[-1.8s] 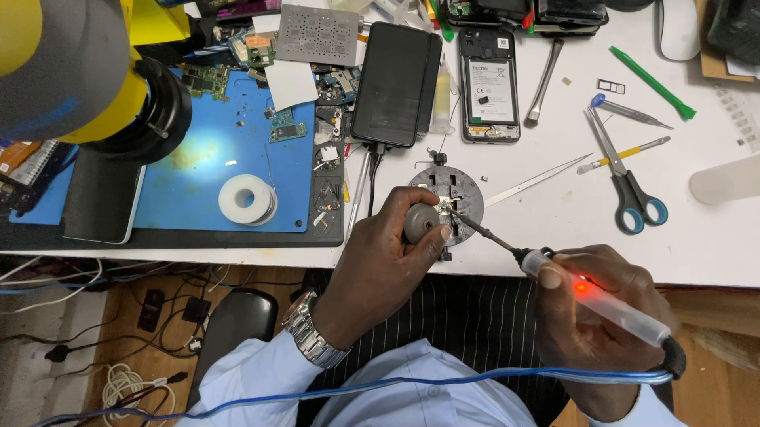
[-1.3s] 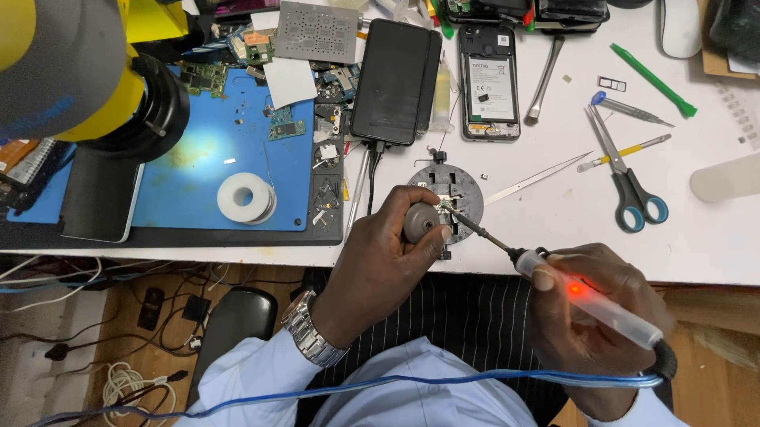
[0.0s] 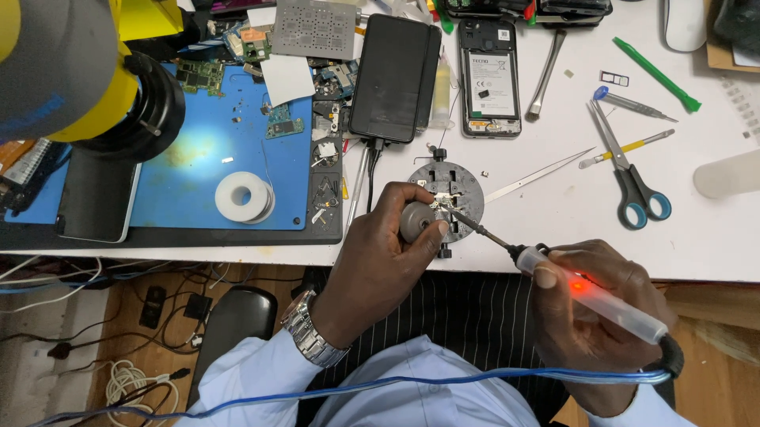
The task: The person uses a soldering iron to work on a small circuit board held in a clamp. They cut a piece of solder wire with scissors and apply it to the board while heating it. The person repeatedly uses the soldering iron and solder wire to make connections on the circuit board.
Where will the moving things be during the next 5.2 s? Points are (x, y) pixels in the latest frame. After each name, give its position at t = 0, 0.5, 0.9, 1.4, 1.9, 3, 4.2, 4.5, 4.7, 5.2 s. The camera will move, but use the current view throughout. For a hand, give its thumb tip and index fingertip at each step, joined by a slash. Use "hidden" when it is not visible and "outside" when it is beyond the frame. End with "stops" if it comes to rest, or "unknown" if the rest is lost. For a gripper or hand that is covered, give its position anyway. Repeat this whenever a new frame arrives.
soldering iron with translucent handle and red light: (566, 280) (565, 283) (566, 284) (566, 284) (586, 292) (577, 287) stops
yellow screwdriver with round gray cap: (417, 219) (419, 224) (419, 226) (418, 226) (423, 228) (423, 220) (423, 225) (423, 226) (425, 226) (428, 230)
left hand: (442, 227)/(429, 211) (443, 229)/(431, 216) (442, 232)/(431, 217) (443, 233)/(432, 218) (446, 238)/(438, 221) (411, 232)/(430, 222) (408, 233)/(430, 226) (408, 234)/(432, 225) (411, 235)/(434, 224) (419, 239)/(437, 231)
right hand: (544, 262)/(566, 266) (545, 262)/(561, 267) (545, 260)/(562, 271) (545, 261)/(558, 278) (562, 271)/(585, 274) (554, 268)/(578, 269) (549, 264)/(568, 270) stops

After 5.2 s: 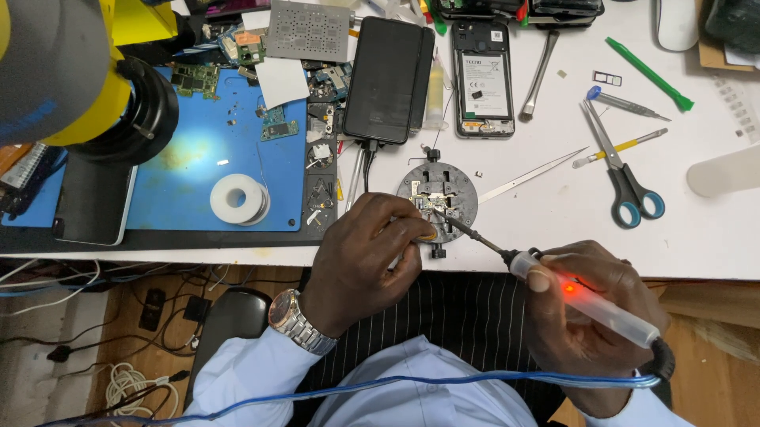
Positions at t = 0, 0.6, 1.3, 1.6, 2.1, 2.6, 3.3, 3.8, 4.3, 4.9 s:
soldering iron with translucent handle and red light: (559, 282) (571, 281) (559, 276) (558, 276) (562, 277) (555, 279) (562, 278) (563, 282) (592, 288) outside
yellow screwdriver with round gray cap: (419, 229) (416, 221) (416, 220) (419, 223) (421, 225) (422, 226) (423, 226) (423, 228) (405, 224) (383, 185)
left hand: (411, 237)/(427, 229) (413, 237)/(429, 228) (413, 236)/(428, 225) (416, 236)/(431, 227) (419, 236)/(434, 230) (420, 238)/(433, 229) (421, 235)/(435, 229) (422, 237)/(435, 231) (412, 235)/(427, 227) (384, 225)/(396, 198)
right hand: (537, 264)/(555, 269) (547, 265)/(569, 264) (539, 259)/(559, 262) (537, 258)/(556, 266) (540, 260)/(561, 265) (536, 256)/(542, 266) (542, 255)/(561, 268) (541, 259)/(562, 272) (569, 266)/(577, 257) outside

